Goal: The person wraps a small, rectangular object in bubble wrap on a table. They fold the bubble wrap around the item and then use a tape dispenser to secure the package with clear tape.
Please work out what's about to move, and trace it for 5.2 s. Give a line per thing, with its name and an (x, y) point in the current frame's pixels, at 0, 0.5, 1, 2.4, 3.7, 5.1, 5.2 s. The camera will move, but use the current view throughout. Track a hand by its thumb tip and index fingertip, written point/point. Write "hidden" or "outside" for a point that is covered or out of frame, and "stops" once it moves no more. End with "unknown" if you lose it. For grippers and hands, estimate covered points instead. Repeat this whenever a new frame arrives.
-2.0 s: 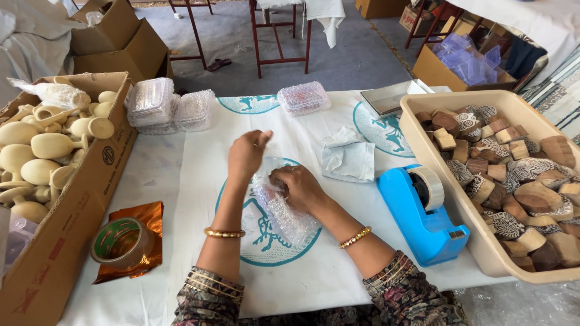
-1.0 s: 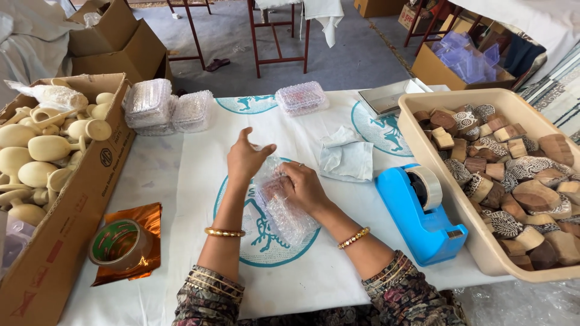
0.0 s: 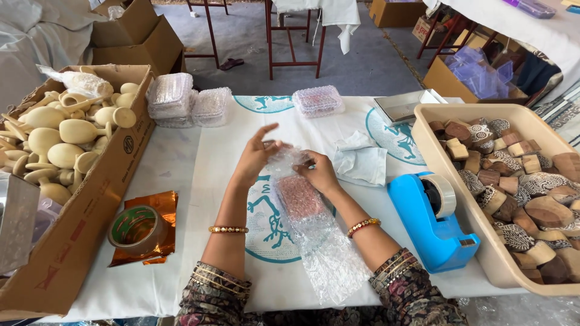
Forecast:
clear bubble wrap strip: (314, 226) (315, 226) (312, 224) (313, 230) (305, 218) (299, 195) (300, 194)
left hand: (282, 143)/(279, 124) (289, 169)/(274, 172) (288, 163)/(275, 164) (279, 195)/(302, 173) (282, 198)/(304, 178) (293, 182)/(274, 157) (283, 181)/(276, 155)
right hand: (293, 168)/(295, 159) (299, 155)/(305, 147) (295, 187)/(289, 171) (301, 184)/(299, 169) (312, 239)/(308, 237) (290, 171)/(297, 163) (290, 172)/(297, 164)

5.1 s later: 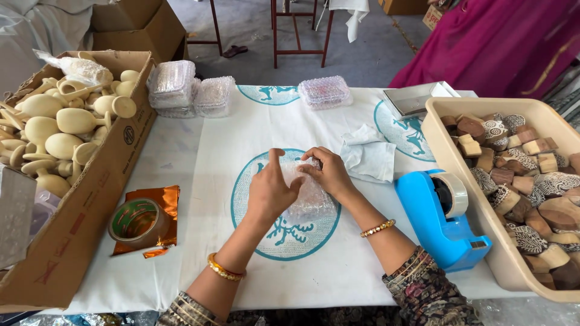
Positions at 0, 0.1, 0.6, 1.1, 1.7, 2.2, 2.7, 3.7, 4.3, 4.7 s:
left hand: (300, 180)/(281, 154) (290, 179)/(283, 152) (297, 183)/(295, 167) (302, 170)/(304, 168) (303, 171)/(301, 161) (300, 181)/(308, 175) (305, 190)/(313, 177) (303, 184)/(315, 166) (307, 182)/(307, 160) (301, 176)/(305, 159)
right hand: (297, 168)/(304, 160) (297, 169)/(304, 161) (297, 167)/(303, 161) (300, 168)/(303, 160) (301, 177)/(300, 159) (300, 179)/(302, 163) (314, 165)/(316, 157) (320, 162)/(313, 154) (311, 166)/(310, 156) (304, 173)/(308, 166)

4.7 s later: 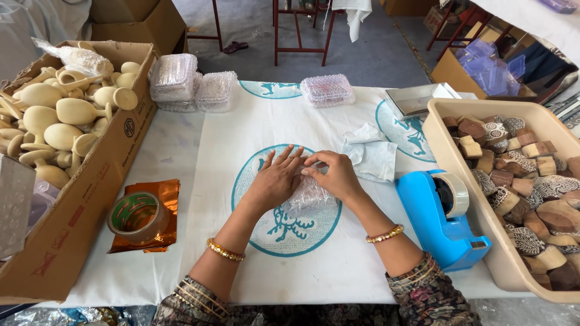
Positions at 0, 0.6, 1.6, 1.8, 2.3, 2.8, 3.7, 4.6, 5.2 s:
small clear plastic box of wooden blocks: (305, 188) (300, 185) (299, 181) (299, 180) (296, 180) (295, 181) (311, 174) stops
clear bubble wrap strip: (306, 191) (299, 190) (299, 181) (299, 180) (296, 180) (295, 181) (311, 174) stops
left hand: (302, 175)/(306, 157) (298, 174)/(303, 157) (294, 186)/(299, 176) (296, 185)/(298, 173) (295, 179)/(296, 172) (298, 173)/(295, 149) (311, 192)/(313, 158) (323, 194)/(309, 160) (329, 191)/(307, 169)
right hand: (305, 171)/(308, 164) (292, 228)/(295, 165) (302, 184)/(299, 171) (302, 184)/(299, 173) (301, 184)/(301, 173) (288, 210)/(303, 174) (306, 189)/(315, 155) (307, 194)/(317, 158) (302, 194)/(317, 171)

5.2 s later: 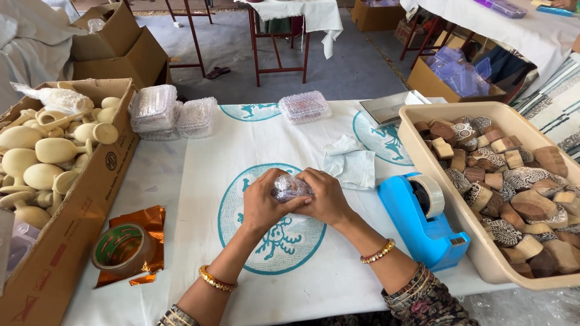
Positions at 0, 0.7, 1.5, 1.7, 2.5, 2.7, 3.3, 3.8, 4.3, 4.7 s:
left hand: (311, 200)/(288, 181) (291, 179)/(274, 175) (282, 171)/(274, 174) (268, 164)/(271, 172) (279, 171)/(282, 178) (276, 172)/(269, 177) (274, 191)/(285, 166) (292, 214)/(280, 167) (281, 198)/(276, 168) (276, 193)/(270, 167)
right hand: (286, 206)/(298, 183) (295, 198)/(302, 165) (295, 191)/(304, 165) (291, 194)/(295, 166) (296, 211)/(287, 162) (295, 216)/(285, 166) (292, 226)/(289, 171) (295, 224)/(289, 170) (305, 201)/(308, 166) (302, 197)/(306, 170)

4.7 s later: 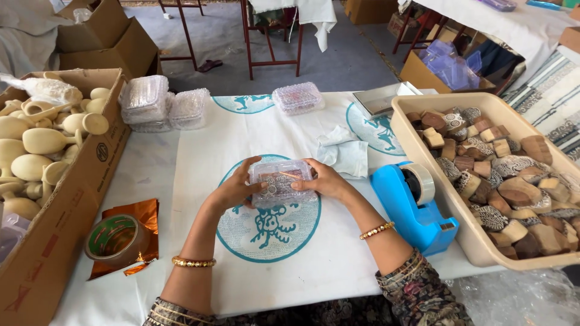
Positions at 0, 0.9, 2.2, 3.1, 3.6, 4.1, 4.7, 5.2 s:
small clear plastic box of wooden blocks: (282, 182) (287, 186) (288, 180) (267, 182) (280, 179) (271, 169) stops
clear bubble wrap strip: (282, 182) (287, 186) (288, 180) (267, 182) (280, 179) (271, 169) stops
left hand: (267, 185)/(261, 160) (299, 196)/(292, 156) (287, 182)/(290, 167) (256, 164)/(241, 155) (267, 179)/(236, 152) (254, 161)/(242, 149) (273, 184)/(246, 138) (282, 187)/(271, 151)
right hand: (292, 189)/(297, 163) (478, 188)/(476, 179) outside/(571, 182) (280, 209)/(260, 163) (291, 176)/(297, 153) (281, 171)/(284, 154) (273, 190)/(275, 156) (270, 192)/(273, 155)

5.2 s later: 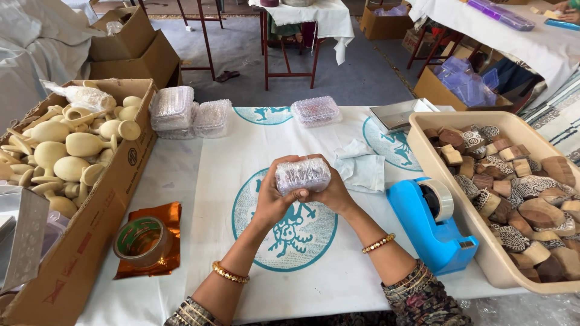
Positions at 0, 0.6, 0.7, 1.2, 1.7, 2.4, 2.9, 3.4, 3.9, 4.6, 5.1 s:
small clear plastic box of wooden blocks: (303, 176) (296, 174) (304, 176) (305, 176) (302, 183) (295, 193) (292, 180) (291, 181) (284, 181) (287, 177) (283, 179)
clear bubble wrap strip: (303, 176) (296, 174) (304, 176) (305, 176) (302, 183) (295, 193) (292, 180) (291, 181) (284, 181) (287, 177) (283, 179)
left hand: (312, 194)/(301, 160) (300, 180)/(274, 147) (294, 174)/(262, 143) (291, 172)/(281, 150) (300, 179)/(286, 151) (281, 173)/(273, 164) (274, 165)/(276, 170) (278, 166)/(275, 169) (278, 170)/(259, 168) (277, 176)/(279, 157) (285, 229)/(284, 203)
right hand: (297, 199)/(301, 163) (298, 186)/(299, 166) (305, 178)/(305, 164) (302, 182)/(304, 166) (298, 181)/(298, 166) (309, 204)/(298, 180) (298, 186)/(304, 161) (295, 184)/(300, 166) (282, 197)/(286, 161) (280, 184)/(285, 158) (284, 181)/(286, 170)

